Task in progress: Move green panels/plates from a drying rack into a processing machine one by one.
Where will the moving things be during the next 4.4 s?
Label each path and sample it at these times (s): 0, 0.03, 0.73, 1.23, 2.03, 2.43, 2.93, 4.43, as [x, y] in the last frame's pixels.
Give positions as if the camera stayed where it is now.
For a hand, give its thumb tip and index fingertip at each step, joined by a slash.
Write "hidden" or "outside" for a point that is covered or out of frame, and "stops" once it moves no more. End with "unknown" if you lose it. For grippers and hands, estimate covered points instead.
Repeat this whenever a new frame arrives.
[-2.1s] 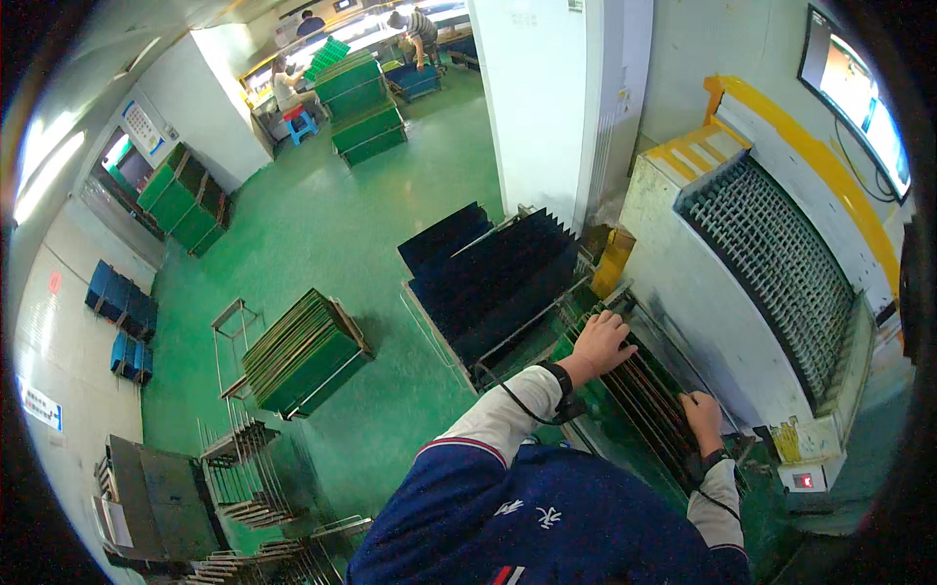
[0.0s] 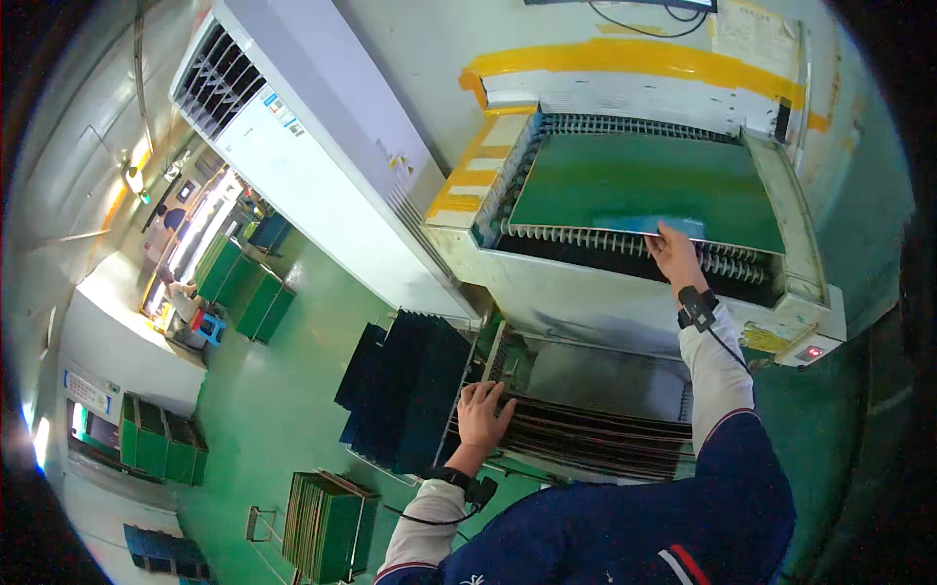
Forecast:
green circuit board panel: [644, 187] [644, 185] [633, 161] [630, 156] [603, 178] stops
right hand: [661, 222]/[658, 223] [660, 219]/[658, 220] [632, 210]/[633, 202] [633, 210]/[636, 192] [635, 224]/[633, 215] [617, 364]/[620, 361] [612, 388]/[626, 387] [610, 381]/[634, 383]

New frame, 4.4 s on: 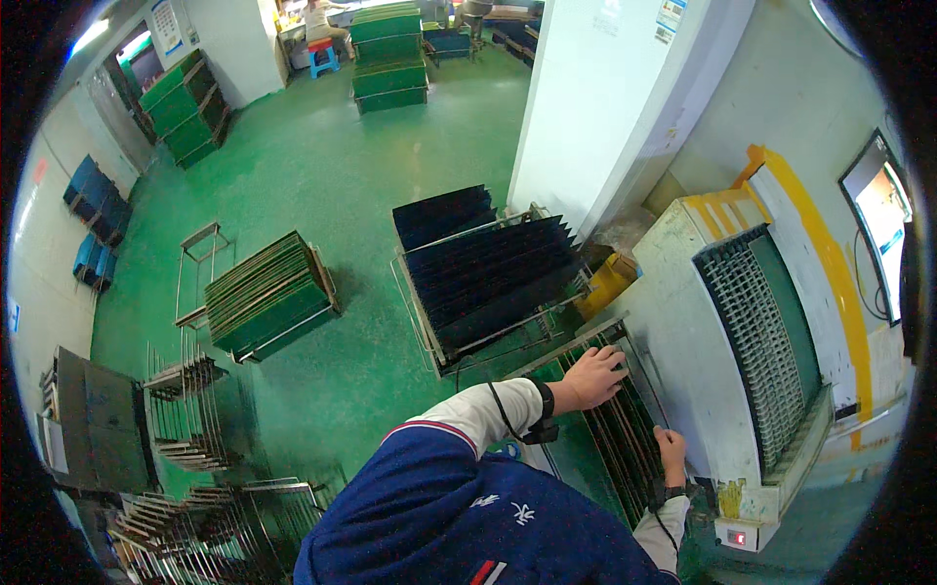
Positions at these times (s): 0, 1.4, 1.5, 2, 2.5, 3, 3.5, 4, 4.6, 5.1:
green circuit board panel: [644, 409] [661, 418] [665, 420] [664, 415] [654, 405] [652, 406] [645, 414] [660, 403] [823, 374] [780, 370]
left hand: [613, 390]/[626, 371] [611, 383]/[620, 362] [610, 383]/[619, 363] [610, 381]/[617, 362] [612, 381]/[610, 368] stops
right hand: [656, 426]/[661, 442] [654, 420]/[656, 436] [654, 420]/[655, 435] [645, 424]/[651, 433] [648, 424]/[656, 433] [647, 426]/[657, 433] [641, 439]/[648, 437] [673, 439]/[683, 439] [793, 479]/[812, 464] [756, 414]/[755, 412]

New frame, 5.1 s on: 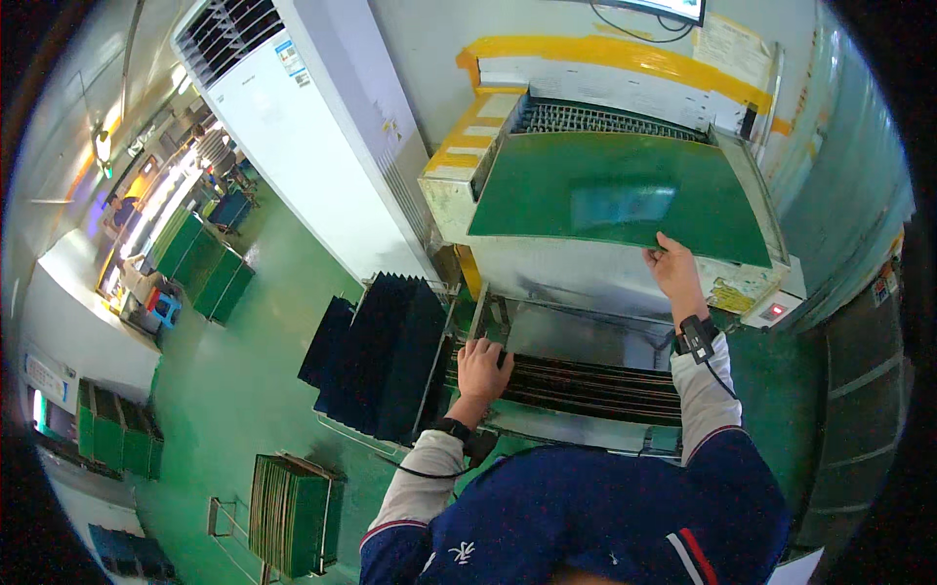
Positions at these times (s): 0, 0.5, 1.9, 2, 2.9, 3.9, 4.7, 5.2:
green circuit board panel: [618, 193] [646, 156] [594, 135] [596, 135] [474, 220] stops
right hand: [660, 233]/[659, 232] [637, 210]/[637, 212] [624, 194]/[626, 179] [625, 192]/[627, 177] [588, 342]/[593, 342] [588, 338]/[611, 343] [586, 337]/[608, 337] [584, 332]/[597, 331]

